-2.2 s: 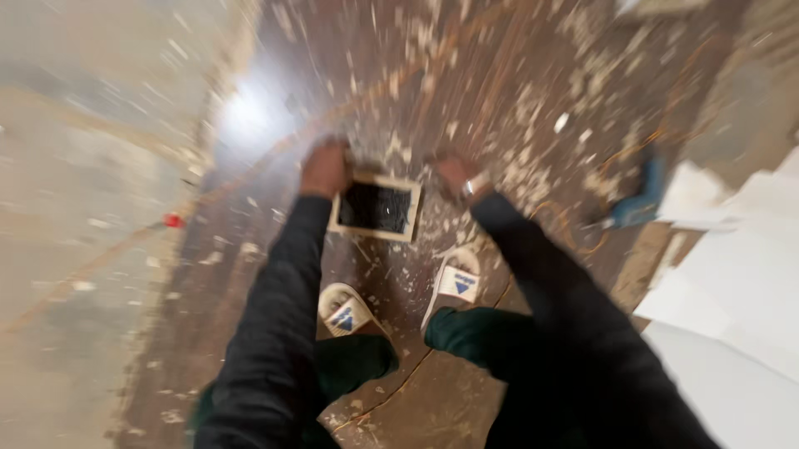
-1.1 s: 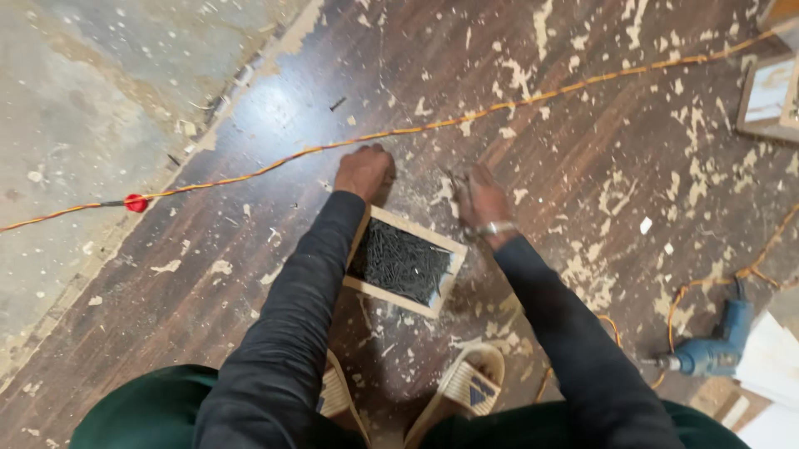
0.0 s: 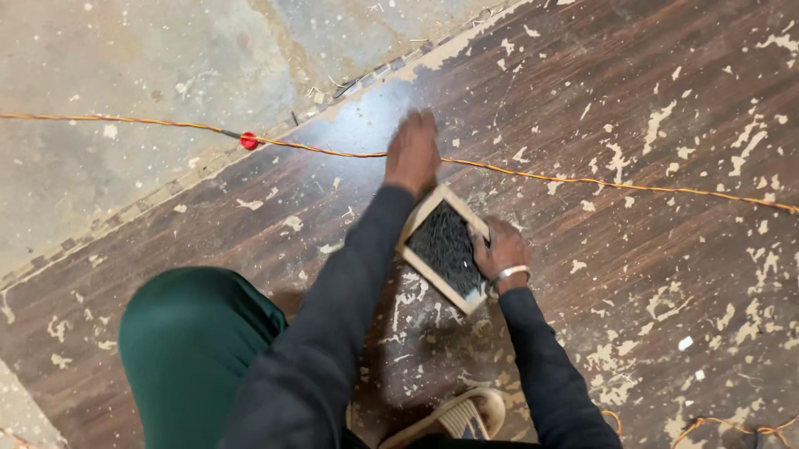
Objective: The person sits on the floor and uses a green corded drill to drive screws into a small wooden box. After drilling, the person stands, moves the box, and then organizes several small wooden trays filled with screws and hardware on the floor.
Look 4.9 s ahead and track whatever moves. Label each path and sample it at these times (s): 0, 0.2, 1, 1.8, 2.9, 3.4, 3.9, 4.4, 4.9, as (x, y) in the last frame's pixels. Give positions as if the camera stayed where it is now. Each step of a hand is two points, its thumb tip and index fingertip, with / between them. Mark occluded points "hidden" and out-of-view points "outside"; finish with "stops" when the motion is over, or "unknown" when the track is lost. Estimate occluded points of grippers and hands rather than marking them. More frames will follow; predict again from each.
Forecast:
wooden box of black screws: (447, 248) (455, 223) (450, 212) (439, 214) (537, 239) (657, 234) (738, 176) (774, 131) (771, 134)
left hand: (429, 137)/(431, 123) (453, 206)/(451, 203) (299, 115)/(293, 111) (434, 198)/(422, 164) (537, 192)/(524, 182) (701, 187)/(711, 188) (741, 129)/(751, 131) (771, 118)/(787, 107) (760, 301)/(795, 300)
right hand: (475, 231)/(485, 219) (475, 204)/(488, 197) (477, 197)/(490, 196) (464, 203)/(483, 194) (557, 249)/(559, 248) (638, 260)/(666, 259) (744, 188)/(748, 186) (794, 342)/outside (753, 317)/(793, 309)

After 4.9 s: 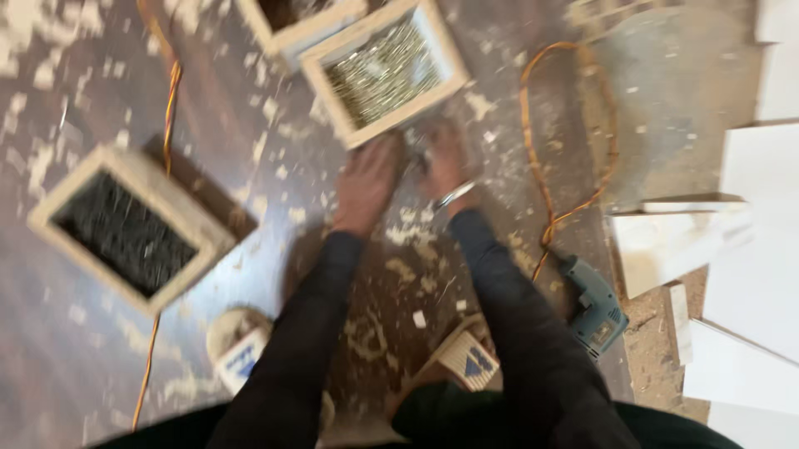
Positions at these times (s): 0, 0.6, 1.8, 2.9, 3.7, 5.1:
left hand: (395, 167)/(398, 137) (396, 172)/(405, 136) (328, 122)/(324, 109) (382, 136)/(377, 120) (392, 163)/(391, 164) (406, 201)/(424, 185)
right hand: (420, 160)/(415, 123) (431, 162)/(427, 131) (480, 128)/(496, 118) (459, 182)/(456, 178) (463, 175)/(483, 148) (440, 178)/(438, 166)

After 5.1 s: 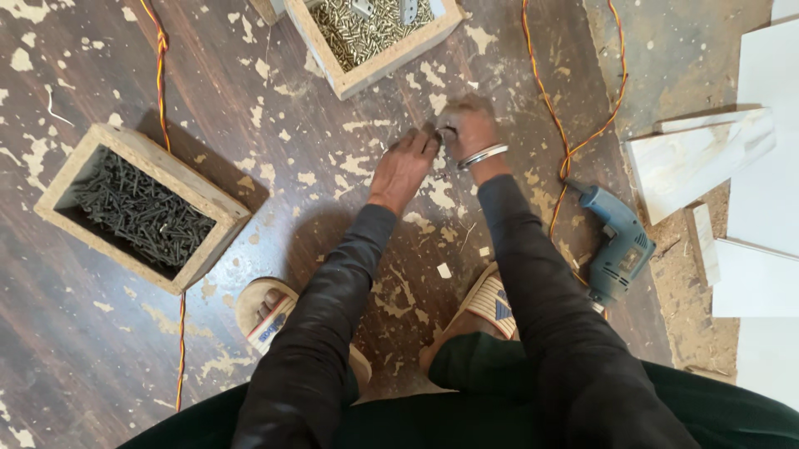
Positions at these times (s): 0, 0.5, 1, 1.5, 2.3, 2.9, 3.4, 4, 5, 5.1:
wooden box of brass screws: (372, 30) (372, 30) (372, 30) (352, 12) (392, 94) stops
small brown wooden plank: hidden hidden hidden hidden hidden (309, 59) (206, 107) stops
left hand: (413, 156)/(430, 135) (393, 69)/(361, 42) (438, 170)/(443, 159) outside unknown
right hand: (446, 126)/(442, 114) (450, 132)/(443, 128) (460, 125)/(455, 121) outside (363, 17)/(382, 8) outside outside outside (364, 4)/outside (367, 6)/outside

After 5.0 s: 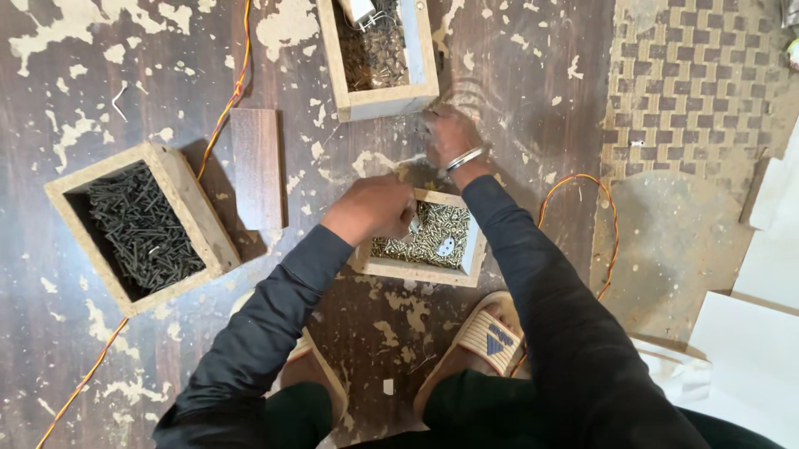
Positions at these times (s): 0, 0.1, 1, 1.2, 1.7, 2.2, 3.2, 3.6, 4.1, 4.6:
wooden box of black screws: (140, 228) (140, 228) (127, 229) (128, 227) (141, 224) (220, 136) (226, 119) (207, 96) (204, 85) (216, 98)
wooden box of hardware with white plug: (377, 52) (377, 52) (377, 52) (377, 52) (377, 52) (377, 52) (391, 51) (375, 38) (324, 76) (330, 103)
left hand: (399, 227)/(399, 219) (403, 207)/(397, 203) (149, 140)/(111, 156) (147, 148)/(111, 156) (186, 155)/(67, 149) (287, 86)/(190, 36) (322, 136)/(296, 128) (273, 81)/(233, 65) (297, 83)/(251, 77) (283, 92)/(253, 85)
right hand: (428, 132)/(426, 118) (430, 134)/(425, 120) (427, 77)/(436, 54) (461, 72)/(459, 66) (453, 91)/(447, 68) (398, 90)/(395, 66) (370, 131)/(375, 111) (323, 94)/(334, 69) (322, 159)/(325, 156) (441, 221)/(442, 195)

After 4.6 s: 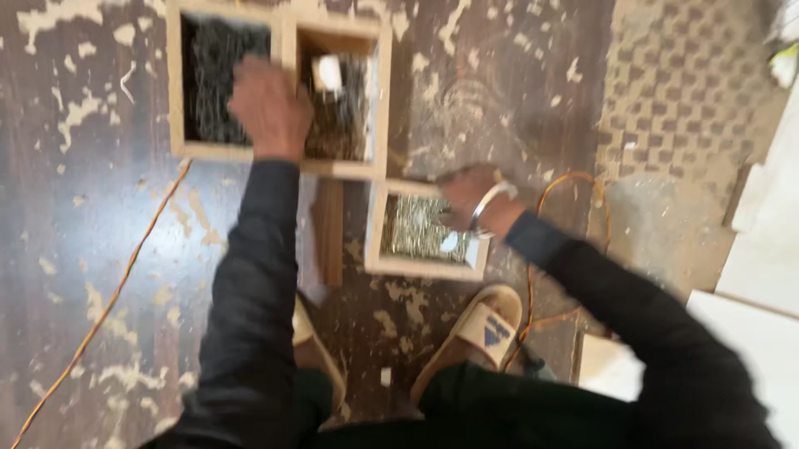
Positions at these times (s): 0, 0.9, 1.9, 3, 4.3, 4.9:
wooden box of black screws: (228, 82) (119, 131) hidden hidden hidden hidden
wooden box of brass screws: (428, 229) (560, 192) hidden hidden hidden hidden
wooden box of hardware with white plug: (337, 95) (303, 90) hidden hidden hidden hidden
left hand: (290, 82)/(262, 73) (236, 91)/(180, 120) unknown
right hand: (442, 214)/(444, 189) (592, 179)/(628, 167) unknown

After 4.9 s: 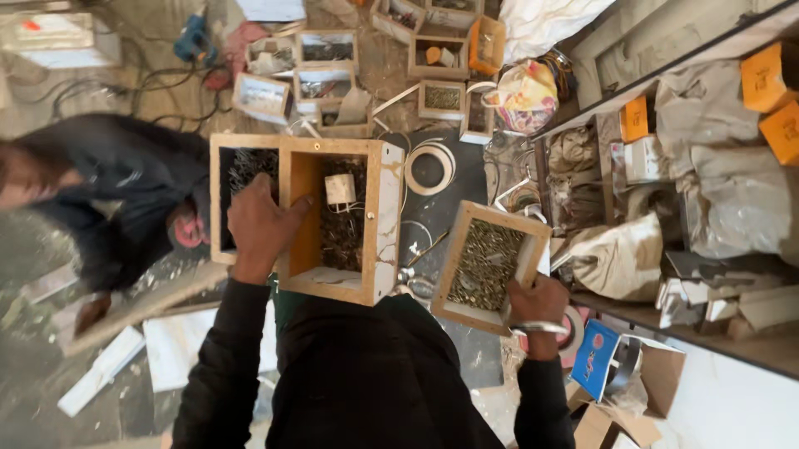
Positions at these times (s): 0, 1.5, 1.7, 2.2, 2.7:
wooden box of black screws: (247, 200) (319, 22) (331, 35) (342, 53) (338, 34)
wooden box of brass screws: (489, 267) (365, 51) stops
wooden box of hardware with white plug: (340, 220) (337, 67) (346, 79) (365, 112) (406, 152)
left hand: (309, 201)/(272, 204) (331, 51)/(329, 35) (340, 62)/(341, 50) (346, 77)/(346, 66) (330, 47)/(333, 41)
right hand: (510, 279)/(522, 284) (357, 77)/(374, 68) (362, 87)/(372, 82) (386, 118)/(395, 116) (383, 163)/(395, 170)

